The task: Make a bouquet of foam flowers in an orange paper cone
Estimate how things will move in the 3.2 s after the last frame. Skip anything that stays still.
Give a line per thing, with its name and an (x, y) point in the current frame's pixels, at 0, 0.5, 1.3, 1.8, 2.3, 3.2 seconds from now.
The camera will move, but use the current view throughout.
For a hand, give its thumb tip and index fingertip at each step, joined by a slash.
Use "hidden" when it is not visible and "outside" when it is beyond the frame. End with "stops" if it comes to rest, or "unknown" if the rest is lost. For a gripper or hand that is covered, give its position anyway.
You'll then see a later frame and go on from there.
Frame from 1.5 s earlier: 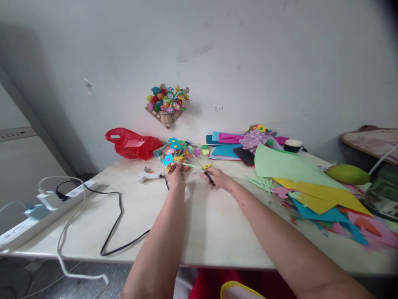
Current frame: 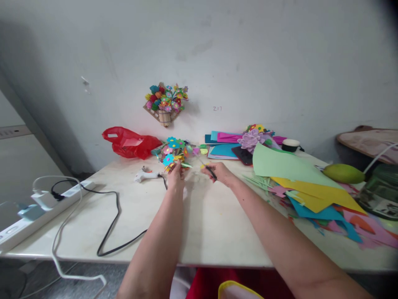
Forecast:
blue foam flower with green stem: (169, 159) (185, 156) hidden hidden hidden hidden
yellow foam flower with green stem: (203, 167) (203, 167) (186, 156) (186, 157) (167, 159) (174, 159)
left hand: (181, 159)/(180, 162) (192, 162)/(188, 165) (194, 165)/(189, 166) (193, 166)/(189, 165) (179, 159)/(175, 164) (183, 162)/(180, 164)
right hand: (201, 171)/(203, 172) (218, 175)/(216, 170) (203, 177)/(203, 169) (204, 177)/(204, 169) (204, 170)/(208, 175) (196, 177)/(204, 181)

